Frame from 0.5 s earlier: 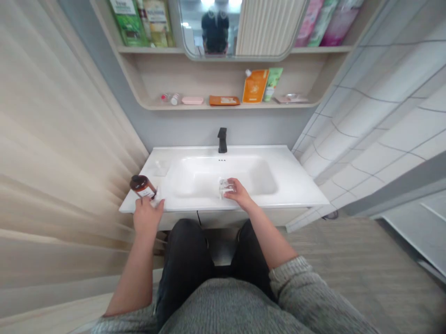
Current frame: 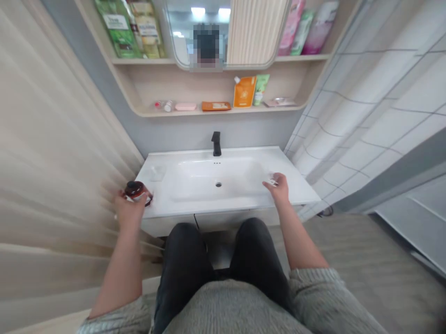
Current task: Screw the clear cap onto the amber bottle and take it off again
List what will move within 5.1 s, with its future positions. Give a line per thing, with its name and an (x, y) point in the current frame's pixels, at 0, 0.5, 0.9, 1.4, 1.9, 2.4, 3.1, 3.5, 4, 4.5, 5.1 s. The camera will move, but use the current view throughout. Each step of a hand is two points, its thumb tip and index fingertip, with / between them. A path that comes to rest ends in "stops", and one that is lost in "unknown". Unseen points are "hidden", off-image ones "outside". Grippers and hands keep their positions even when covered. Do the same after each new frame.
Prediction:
amber bottle with white label: (138, 192) (135, 191) (185, 184) (214, 193) (216, 196) (214, 198) stops
small clear dispenser bottle: (272, 181) (285, 183) stops
black screw cap: (131, 186) (130, 185) (181, 173) (211, 185) (215, 186) (213, 188) (213, 188) (215, 187) (214, 188) (214, 187) (210, 183)
right hand: (264, 181)/(274, 176) (281, 178)/(301, 176) (233, 194)/(234, 183) (211, 205)/(212, 191) unknown

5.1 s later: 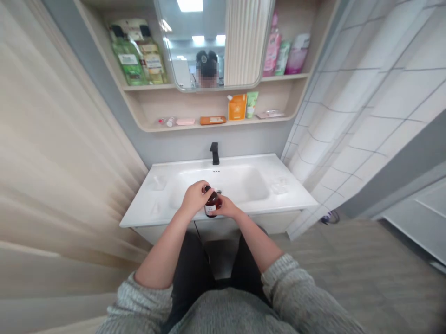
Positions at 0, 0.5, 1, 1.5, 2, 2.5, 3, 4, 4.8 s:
amber bottle with white label: (212, 205) (211, 203) (212, 203) (211, 203) (208, 201) (204, 195) (196, 191) (204, 190) (203, 190)
small clear dispenser bottle: (280, 186) (280, 186) (280, 186) (280, 186) (280, 186) (280, 186) (257, 188) (219, 191) (219, 193)
black screw cap: (207, 189) (168, 191) (153, 199) (141, 207) stops
left hand: (211, 190)/(210, 189) (172, 192)/(166, 192) unknown
right hand: (209, 215)/(210, 201) (209, 215)/(209, 200) (209, 215)/(209, 201) (209, 215)/(209, 201) (208, 213)/(208, 200) (256, 195)/(260, 191) unknown

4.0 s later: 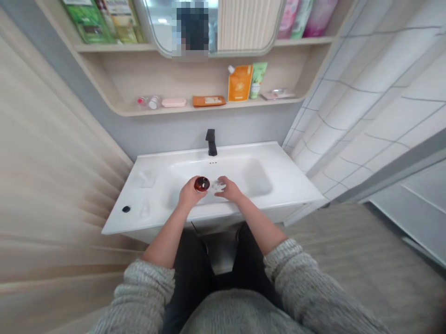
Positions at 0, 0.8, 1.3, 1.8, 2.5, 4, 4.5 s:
left hand: (205, 192)/(201, 178) (200, 191)/(200, 178) (198, 191)/(201, 178) stops

